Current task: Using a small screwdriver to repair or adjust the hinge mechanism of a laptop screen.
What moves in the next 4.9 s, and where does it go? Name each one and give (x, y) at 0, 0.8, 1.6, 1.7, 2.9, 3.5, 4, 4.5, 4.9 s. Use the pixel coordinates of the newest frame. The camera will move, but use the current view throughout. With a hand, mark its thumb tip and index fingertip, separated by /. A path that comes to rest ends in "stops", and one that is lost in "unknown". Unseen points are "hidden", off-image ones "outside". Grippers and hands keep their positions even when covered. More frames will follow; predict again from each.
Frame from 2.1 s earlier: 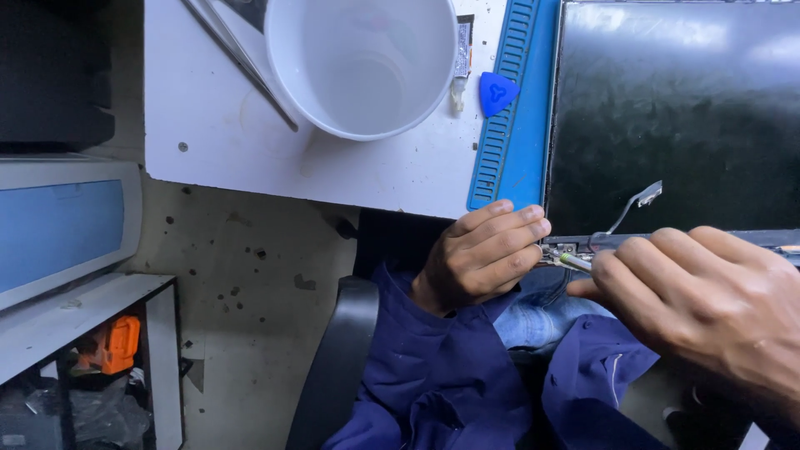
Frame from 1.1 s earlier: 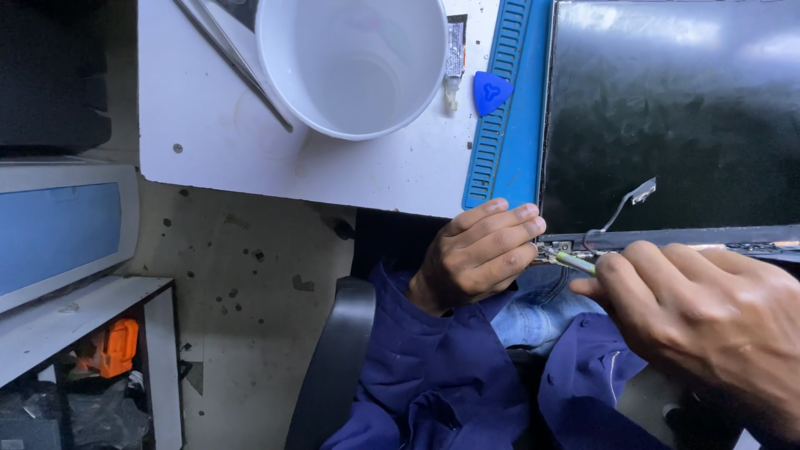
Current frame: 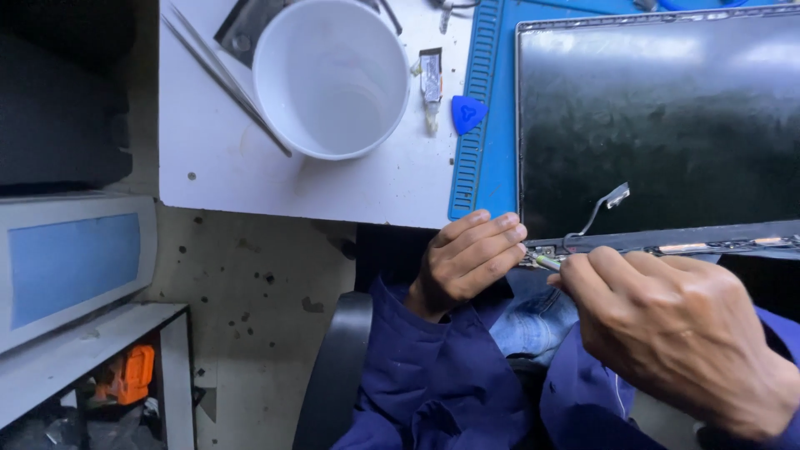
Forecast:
small green screwdriver: (550, 262) (679, 291) (618, 315) (621, 315) (628, 308) (624, 311) (620, 309) (630, 310) (643, 305)
left hand: (516, 246)/(525, 250) (580, 245)/(576, 235) outside outside outside (558, 252)/(580, 251) (570, 255)/(588, 253) (552, 259)/(593, 258) (581, 308)/(576, 267)
right hand: (559, 277)/(606, 308) (684, 309)/(696, 303) (619, 321)/(631, 323) (622, 323)/(635, 325) (630, 323)/(643, 320) (627, 324)/(630, 313) (624, 322)/(625, 310) (633, 322)/(635, 308) (643, 316)/(645, 303)

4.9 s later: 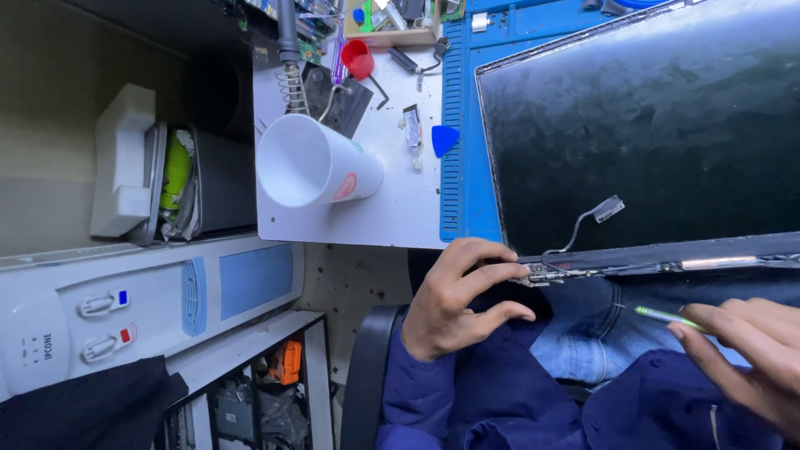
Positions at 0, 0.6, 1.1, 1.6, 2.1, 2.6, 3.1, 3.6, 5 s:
small green screwdriver: (678, 320) (626, 290) (608, 254) (573, 254) (597, 253) (601, 255) (596, 259) stops
left hand: (538, 312)/(524, 271) (522, 273)/(511, 265) (503, 261)/(499, 261) (498, 254)/(495, 258) (504, 266)/(492, 247) (502, 258)/(501, 253) (500, 263)/(500, 254) (502, 264)/(499, 257) (513, 259)/(507, 252)
right hand: (676, 333)/(683, 319) (633, 309)/(607, 272) (607, 254)/(601, 251) (565, 256)/(573, 258) (607, 254)/(595, 242) (610, 253)/(599, 244) (602, 257)/(594, 249) stops

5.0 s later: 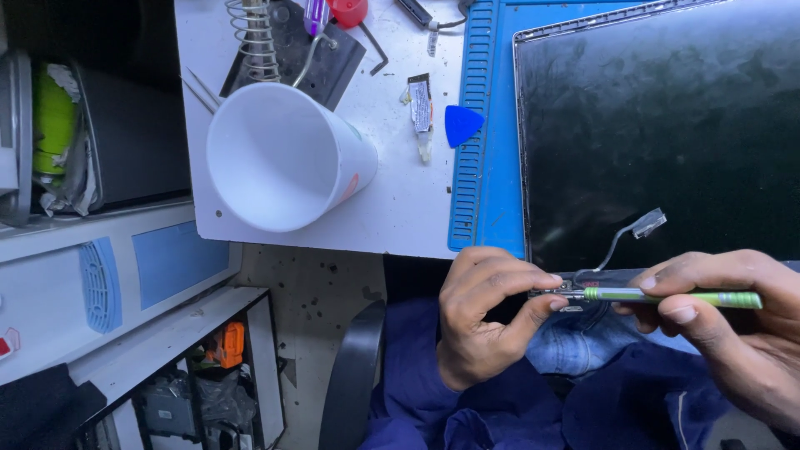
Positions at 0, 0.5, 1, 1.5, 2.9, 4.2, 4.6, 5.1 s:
small green screwdriver: (656, 296) (657, 299) (646, 312) (657, 330) (611, 330) (599, 314) (581, 310) (580, 308)
left hand: (564, 295)/(556, 285) (567, 306)/(550, 290) (563, 301)/(545, 290) (560, 310)/(541, 297) (521, 291)/(542, 276) (516, 275)/(537, 271) (512, 274)/(536, 271) (506, 276)/(534, 271)
right hand: (667, 300)/(651, 281) (668, 310)/(648, 284) (650, 333)/(632, 303) (636, 355)/(631, 307) (581, 333)/(606, 320) (588, 341)/(650, 339) (591, 340)/(612, 315) (596, 336)/(614, 317)

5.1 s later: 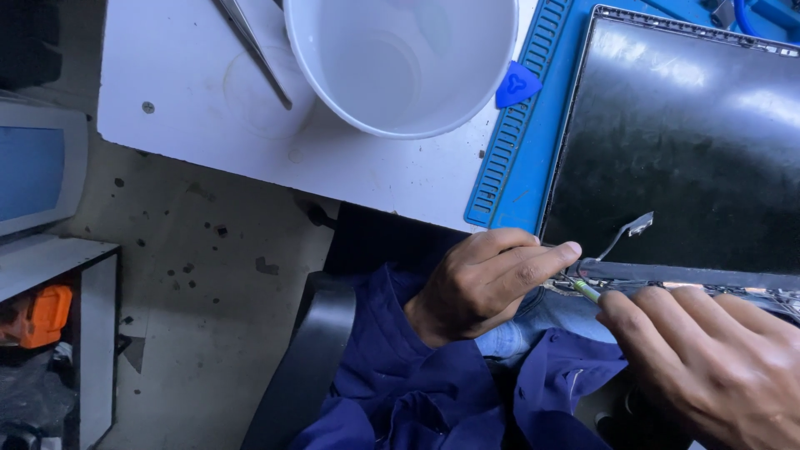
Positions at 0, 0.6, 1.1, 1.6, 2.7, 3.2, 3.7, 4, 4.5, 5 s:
left hand: (527, 252)/(572, 249) (538, 255)/(572, 246) (532, 253)/(569, 246) (547, 270)/(553, 275) (550, 261)/(555, 272) (539, 259)/(545, 267) stops
right hand: (606, 318)/(620, 301) (595, 320)/(613, 295) (579, 313)/(646, 325) (593, 313)/(621, 299) (591, 313)/(635, 310) (588, 316)/(621, 299) (593, 311)/(615, 296) (607, 316)/(615, 295) (587, 322)/(618, 296) (593, 301)/(656, 334)

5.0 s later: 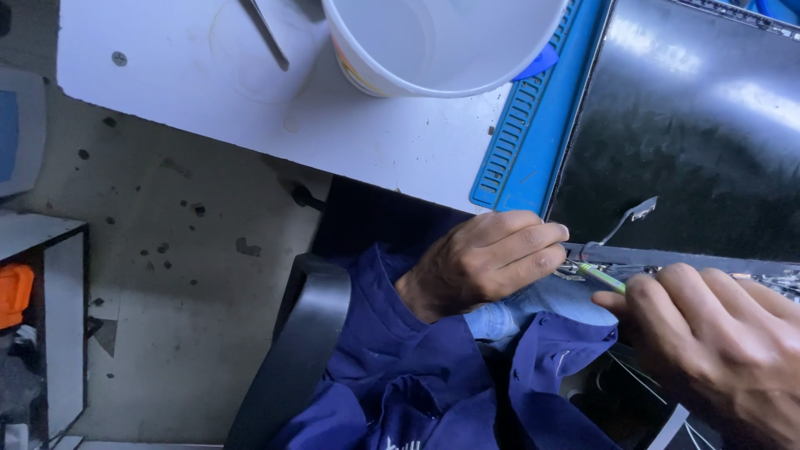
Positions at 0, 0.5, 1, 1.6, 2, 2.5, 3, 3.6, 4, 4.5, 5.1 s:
small green screwdriver: (605, 279) (596, 276) (602, 278) (611, 280) (666, 317) (634, 329) (633, 334) (632, 330) (623, 325) (620, 319) (665, 327)
left hand: (554, 245)/(558, 254) (556, 244)/(562, 253) (559, 244)/(568, 252) (574, 263)/(598, 260) (636, 264)/(699, 268) outside outside outside outside outside (687, 279)/(718, 281)
right hand: (599, 289)/(659, 323) (622, 310)/(617, 280) (604, 293)/(650, 316) (616, 297)/(658, 336) (666, 336)/(681, 337) (636, 346)/(638, 335) (636, 348)/(636, 344) (635, 346)/(637, 339) (625, 342)/(627, 333) (620, 337)/(623, 325) (662, 340)/(657, 321)

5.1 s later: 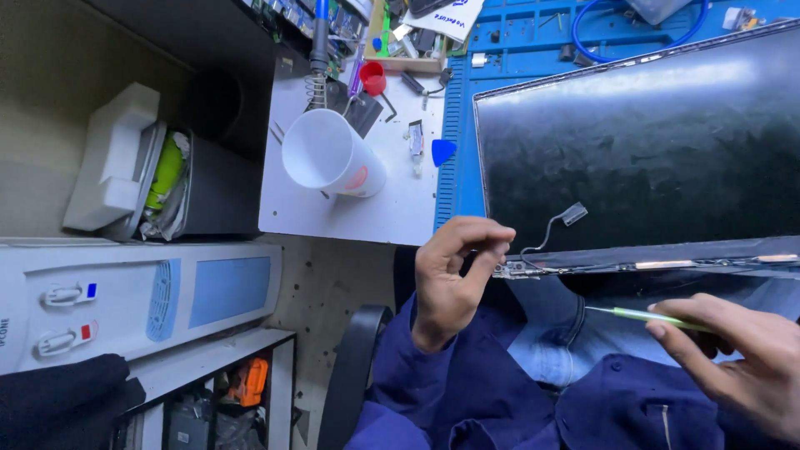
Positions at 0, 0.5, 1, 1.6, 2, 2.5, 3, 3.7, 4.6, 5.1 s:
small green screwdriver: (658, 319) (580, 285) (548, 273) (545, 265) (548, 264) (575, 267) (544, 273) (520, 273) stops
left hand: (505, 240)/(510, 234) (484, 259)/(483, 252) (486, 261)/(490, 259) (485, 257)/(504, 259) (491, 253)/(512, 257) (502, 257)/(512, 250) (497, 252)/(506, 249) (493, 254)/(500, 250) stops
right hand: (653, 331)/(652, 316) (579, 296)/(580, 275) (558, 288)/(559, 265) (554, 281)/(554, 258) (552, 277)/(556, 257) (576, 280)/(579, 258) (565, 292)/(554, 269) (542, 287)/(526, 274) stops

